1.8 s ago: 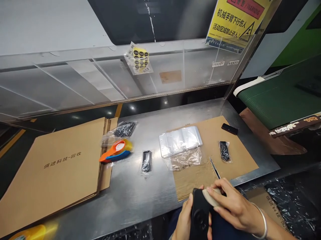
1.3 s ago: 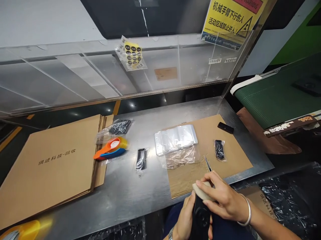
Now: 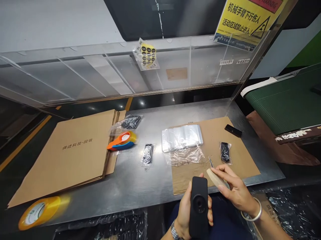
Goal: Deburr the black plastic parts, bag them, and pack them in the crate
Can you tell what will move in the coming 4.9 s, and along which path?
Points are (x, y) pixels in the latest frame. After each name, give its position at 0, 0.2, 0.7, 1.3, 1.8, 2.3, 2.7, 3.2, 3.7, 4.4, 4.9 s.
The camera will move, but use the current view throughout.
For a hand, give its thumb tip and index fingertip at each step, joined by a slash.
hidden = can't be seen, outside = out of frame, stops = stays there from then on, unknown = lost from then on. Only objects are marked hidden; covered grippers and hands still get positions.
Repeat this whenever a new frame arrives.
black plastic housing: (199, 207) (197, 197) (188, 188) (185, 181) (178, 177) (173, 175) (170, 176) (169, 176) (164, 178) (162, 180) (169, 179)
beige sanding pad: (217, 180) (214, 195) (209, 195) (194, 172) stops
metal deburring knife: (211, 163) (211, 163) (211, 163) (211, 163) (206, 163) (168, 186) (160, 189) (167, 188) (163, 183) (164, 181) (164, 167)
left hand: (192, 181)/(201, 174) (190, 175)/(200, 171) (182, 172)/(192, 177) (181, 171)/(191, 172) (168, 167)/(182, 167) (161, 168)/(176, 164) (157, 170)/(166, 159) (156, 171)/(160, 158) (149, 177)/(151, 162) (146, 184)/(148, 166) (156, 174)/(169, 168)
right hand: (221, 185)/(212, 170) (217, 205)/(208, 185) (213, 200)/(202, 188) (204, 169)/(204, 166) (213, 170)/(212, 168) (195, 200)/(203, 210) (191, 203)/(200, 215) (189, 204)/(199, 216) (193, 204)/(190, 200) (202, 205)/(190, 193) (205, 186)/(197, 179)

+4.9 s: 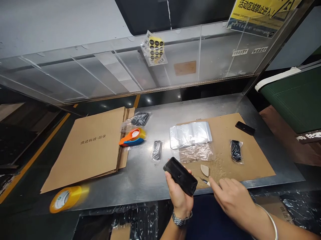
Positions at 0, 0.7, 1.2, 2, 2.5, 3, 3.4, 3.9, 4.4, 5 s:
black plastic housing: (181, 177) (188, 176) (184, 177) (180, 180) (180, 178) (180, 178) (180, 179) (181, 178) (183, 178) (196, 181)
metal deburring knife: (207, 183) (202, 211) (204, 198) (207, 180) (206, 184) (205, 191) (205, 190) (209, 187) (207, 188) (207, 190)
left hand: (168, 172)/(180, 166) (175, 168)/(190, 167) (169, 170)/(188, 169) (167, 170)/(181, 170) (168, 169)/(183, 168) (167, 170)/(183, 168) (168, 171)/(176, 161) (169, 169)/(185, 168) (170, 170)/(186, 168) (187, 166)/(202, 175)
right hand: (219, 186)/(210, 179) (200, 200)/(195, 199) unknown

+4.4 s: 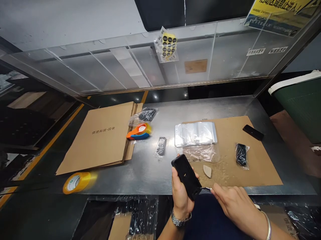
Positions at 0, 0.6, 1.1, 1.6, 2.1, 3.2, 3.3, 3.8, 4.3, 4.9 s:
black plastic housing: (187, 177) (199, 181) (207, 187) (212, 202) (213, 203) (211, 205) (213, 209) (216, 211) (210, 197) (207, 173)
metal deburring knife: (211, 190) (211, 192) (207, 206) (216, 180) (228, 164) (236, 179) (237, 184) (241, 192) (240, 175) (232, 182)
left hand: (175, 167)/(190, 167) (192, 165)/(206, 176) (202, 172)/(210, 185) (208, 178)/(221, 196) (206, 179)/(223, 197) (204, 179)/(224, 209) (205, 182)/(227, 217) (207, 186)/(229, 224) (206, 179)/(214, 180) (201, 178)/(193, 165)
right hand: (213, 191)/(218, 198) (208, 195)/(216, 201) (205, 206)/(213, 209) (211, 182)/(207, 170) (218, 164)/(218, 171) (223, 183)/(217, 174) (223, 188)/(217, 181) (225, 194)/(225, 195) (227, 171)/(225, 173) (225, 167)/(219, 166)

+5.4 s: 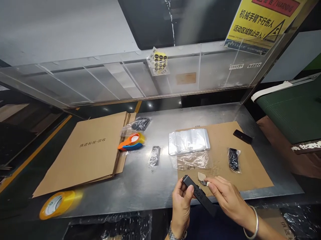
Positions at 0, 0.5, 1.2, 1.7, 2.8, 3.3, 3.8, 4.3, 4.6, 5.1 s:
black plastic housing: (199, 195) (201, 198) (202, 199) (195, 189) (190, 178) (188, 177) stops
metal deburring knife: (207, 184) (205, 189) (204, 188) (208, 173) (217, 175) stops
clear plastic bag: hidden hidden hidden hidden hidden (194, 148) (195, 157) (192, 170) (197, 177) (190, 188)
left hand: (192, 185)/(190, 178) (194, 188)/(190, 180) (195, 191)/(192, 181) (192, 185)/(186, 175) (189, 178)/(192, 168) (192, 148)/(193, 146) (191, 154)/(192, 153) (191, 167)/(193, 169) (188, 175)/(191, 178) (180, 188)/(181, 187)
right hand: (211, 184)/(205, 185) (208, 190)/(205, 192) (207, 189)/(203, 191) (210, 175)/(209, 179) (196, 151)/(194, 150) (196, 150)/(195, 153) (195, 158)/(196, 164) (192, 178)/(187, 176) (204, 170)/(202, 168) (193, 184)/(198, 186)

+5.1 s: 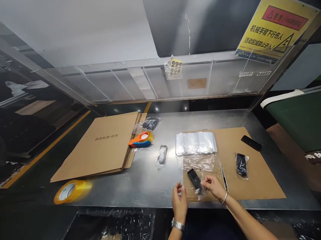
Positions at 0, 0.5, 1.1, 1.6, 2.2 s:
black plastic housing: (195, 179) (195, 179) (197, 182) (198, 206) (203, 202)
clear plastic bag: (197, 187) (191, 193) (175, 189) (185, 184) (188, 189)
left hand: (187, 186)/(187, 186) (187, 197)/(188, 192) (171, 188)/(172, 184) (188, 186)/(188, 182) (191, 196)/(193, 189)
right hand: (200, 183)/(205, 187) (195, 196)/(196, 197) (204, 188)/(204, 189) (206, 205)/(203, 209) (210, 206)/(207, 206)

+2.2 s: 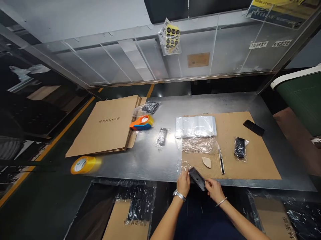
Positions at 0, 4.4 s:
right hand: (205, 183)/(202, 183) outside

